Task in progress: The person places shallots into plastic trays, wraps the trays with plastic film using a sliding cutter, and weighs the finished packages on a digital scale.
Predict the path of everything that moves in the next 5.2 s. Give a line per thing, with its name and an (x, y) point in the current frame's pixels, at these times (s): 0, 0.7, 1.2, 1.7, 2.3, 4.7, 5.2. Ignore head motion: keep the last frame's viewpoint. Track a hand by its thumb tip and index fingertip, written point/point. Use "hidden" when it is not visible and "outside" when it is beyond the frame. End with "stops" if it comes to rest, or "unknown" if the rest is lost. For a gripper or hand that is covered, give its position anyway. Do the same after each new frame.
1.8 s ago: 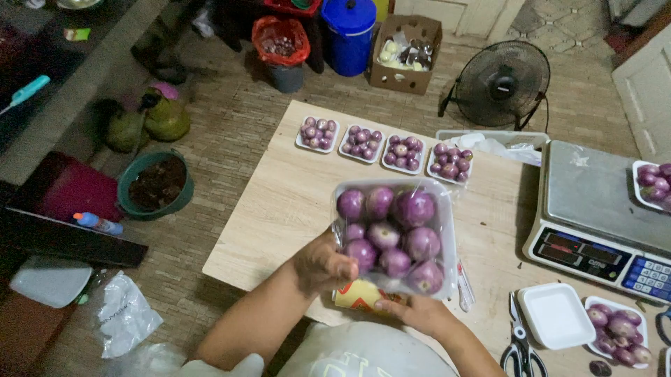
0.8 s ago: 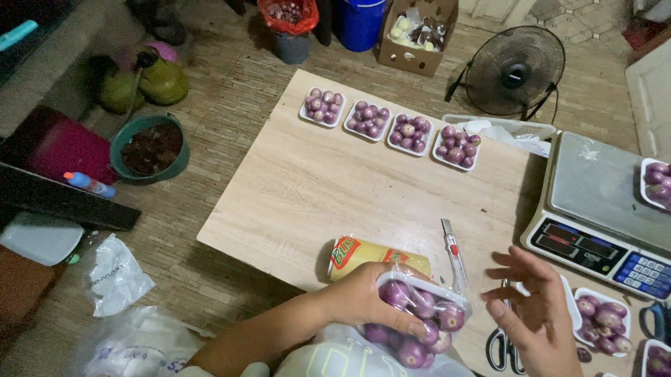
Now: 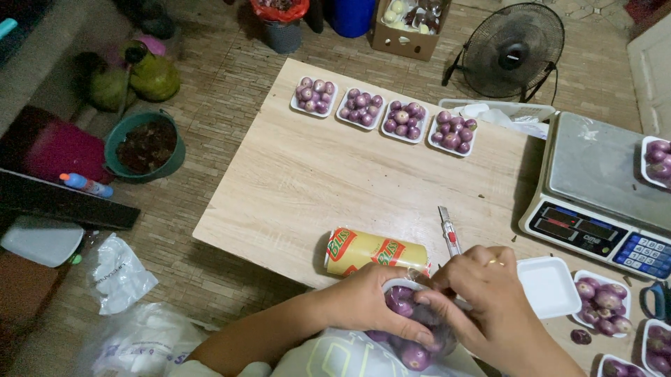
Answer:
white foam tray of shallots: (413, 323) (409, 310) (379, 232) (417, 290) (410, 295) (294, 131) (295, 127)
yellow roll of plastic film: (376, 254) (376, 254) (376, 254) (376, 254) (376, 254) (376, 254) (371, 228)
left hand: (429, 341)/(432, 307) (412, 310)/(389, 231) (355, 222)/(350, 217) (415, 298)/(424, 227) (412, 331)/(419, 267) (299, 106)/(284, 109) (344, 213)/(337, 188)
right hand: (421, 298)/(434, 296) (401, 285)/(388, 262) (419, 263)/(407, 232) (450, 274)/(423, 253) (430, 300)/(424, 293) unknown

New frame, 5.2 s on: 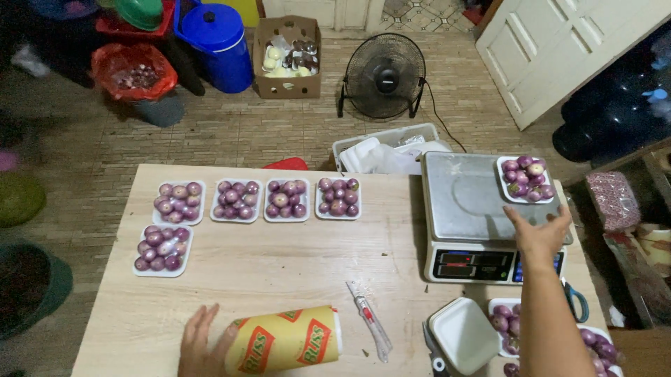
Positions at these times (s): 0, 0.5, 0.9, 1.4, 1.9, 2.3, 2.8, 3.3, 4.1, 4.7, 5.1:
white foam tray of shallots: (525, 179) (538, 170) (515, 214) (331, 361) (302, 364) (301, 366) stops
yellow roll of plastic film: (283, 339) (298, 316) (302, 311) (254, 332) outside outside stops
left hand: (241, 344)/(224, 319) (276, 321)/(234, 298) (274, 283)/(253, 273) (265, 303)/(249, 275) (250, 340)/(222, 308) (282, 373)/(284, 348) (289, 376)/(282, 352) (295, 351)/(280, 351) (293, 354)/(291, 335) (289, 350)/(290, 332) outside/(287, 360)
right hand: (507, 209)/(559, 208) (513, 183)/(585, 150) (495, 238)/(553, 188) outside/(340, 326) outside/(313, 329) (307, 375)/(302, 348) (307, 372)/(303, 353) (321, 361)/(324, 340) (312, 370)/(309, 353) (307, 371)/(300, 353) (339, 357)/(342, 346)

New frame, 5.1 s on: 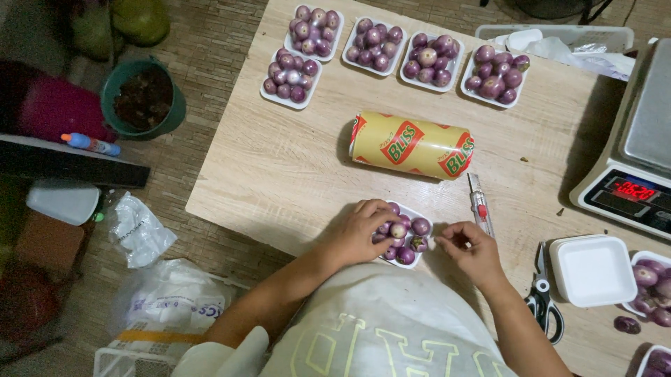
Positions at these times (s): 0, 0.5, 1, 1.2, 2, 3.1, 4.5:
left hand: (389, 241)/(396, 218) (400, 241)/(405, 225) (396, 241)/(401, 223) (398, 241)/(403, 224) (413, 261)/(428, 231) (412, 264)/(425, 230) (388, 262)/(404, 250)
right hand: (436, 239)/(444, 231) (411, 236)/(409, 220) (408, 234)/(407, 215) (411, 234)/(409, 217) (420, 256)/(429, 243) (413, 248)/(418, 239) (402, 266)/(415, 258)

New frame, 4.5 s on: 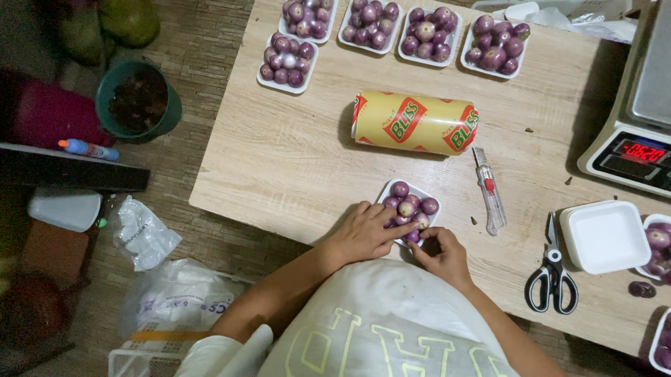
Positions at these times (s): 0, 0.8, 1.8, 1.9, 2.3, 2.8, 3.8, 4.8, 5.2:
yellow roll of plastic film: (415, 123) (415, 123) (415, 123) (415, 123) (415, 123) (415, 123) (415, 123) (410, 154) (413, 141)
left hand: (396, 239)/(412, 226) (402, 239)/(413, 224) (418, 239)/(422, 228) (418, 239)/(422, 228) (418, 239)/(422, 228) (417, 239)/(423, 228) (368, 227)/(375, 196) (370, 130)/(369, 127) (369, 146)/(362, 118)
right hand: (411, 244)/(423, 235) (406, 246)/(412, 233) (433, 212)/(432, 195) (432, 214)/(434, 197) (431, 214)/(436, 197) (440, 203)/(437, 193) (431, 212)/(433, 197) (466, 156)/(462, 157) (446, 166)/(459, 151)

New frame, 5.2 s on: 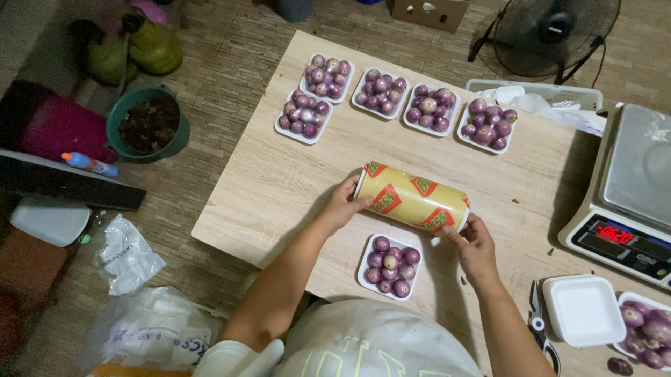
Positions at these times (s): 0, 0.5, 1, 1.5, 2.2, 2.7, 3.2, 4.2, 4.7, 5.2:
yellow roll of plastic film: (412, 199) (410, 207) (402, 210) (413, 216) (416, 209) (418, 215) (414, 220) (408, 227) stops
left hand: (372, 200)/(368, 174) (379, 209)/(370, 186) (379, 212)/(370, 192) (402, 185)/(401, 181) (407, 164)/(410, 163) (416, 166)/(418, 165) (419, 161)/(422, 160) (377, 318)/(386, 310) (367, 301)/(353, 298) (360, 297)/(354, 278)
right hand: (441, 226)/(453, 213) (435, 219)/(472, 200) (404, 194)/(407, 190) (411, 180)/(407, 180) (447, 175)/(450, 177) (454, 186)/(452, 188) (461, 180)/(461, 182) (428, 328)/(426, 326) (401, 306)/(407, 309) (397, 318)/(407, 311)

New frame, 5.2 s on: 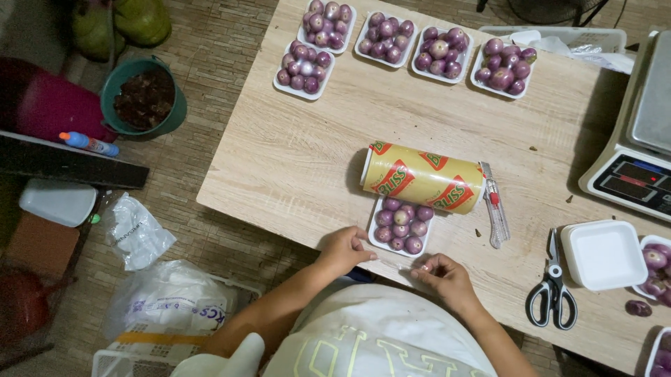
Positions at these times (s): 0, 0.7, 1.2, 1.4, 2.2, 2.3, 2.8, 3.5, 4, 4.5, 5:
white foam tray of shallots: (402, 225) (402, 225) (402, 225) (402, 225) (402, 225) (402, 225) (402, 225) (399, 231) (401, 229) (403, 231) (413, 252)
left hand: (375, 256)/(367, 238) (379, 233)/(371, 241) (374, 228)/(365, 235) (375, 229)/(367, 236) (371, 259)/(360, 252) (370, 257)/(358, 253) (364, 268)/(368, 238) (366, 233)/(358, 228) (371, 229)/(378, 221) (413, 204)/(406, 211) (406, 238)/(414, 228)
right hand: (413, 275)/(422, 269) (405, 257)/(413, 250) (398, 257)/(406, 247) (402, 254)/(409, 245) (424, 278)/(424, 274) (424, 279)/(423, 275) (424, 290)/(424, 252) (427, 249)/(427, 242) (431, 227)/(427, 217) (427, 200)/(430, 211) (431, 236)/(429, 230)

